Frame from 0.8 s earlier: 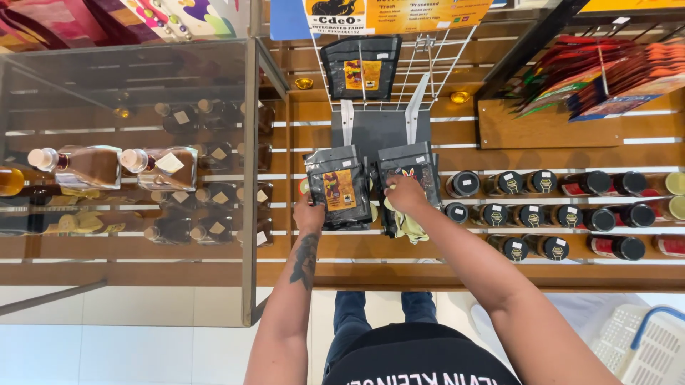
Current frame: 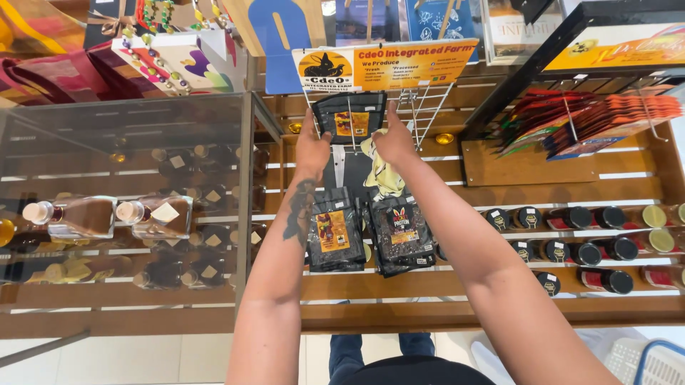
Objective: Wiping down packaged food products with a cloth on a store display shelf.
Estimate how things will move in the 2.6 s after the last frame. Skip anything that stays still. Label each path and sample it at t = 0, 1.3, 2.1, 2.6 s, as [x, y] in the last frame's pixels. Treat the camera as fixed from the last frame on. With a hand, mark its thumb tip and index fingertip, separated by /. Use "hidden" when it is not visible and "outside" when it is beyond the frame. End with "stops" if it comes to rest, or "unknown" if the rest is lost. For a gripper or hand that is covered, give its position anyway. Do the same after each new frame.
pale yellow cloth: [383, 171] [391, 208] [393, 209] [364, 203]
black food pouch with orange label: [351, 120] [358, 176] [341, 202] [343, 205]
left hand: [328, 132]/[309, 110] [351, 192]/[337, 160] [326, 212]/[328, 203] [324, 208]/[343, 203]
right hand: [377, 133]/[393, 103] [384, 168]/[383, 168] [386, 188]/[396, 145] [356, 237]/[348, 204]

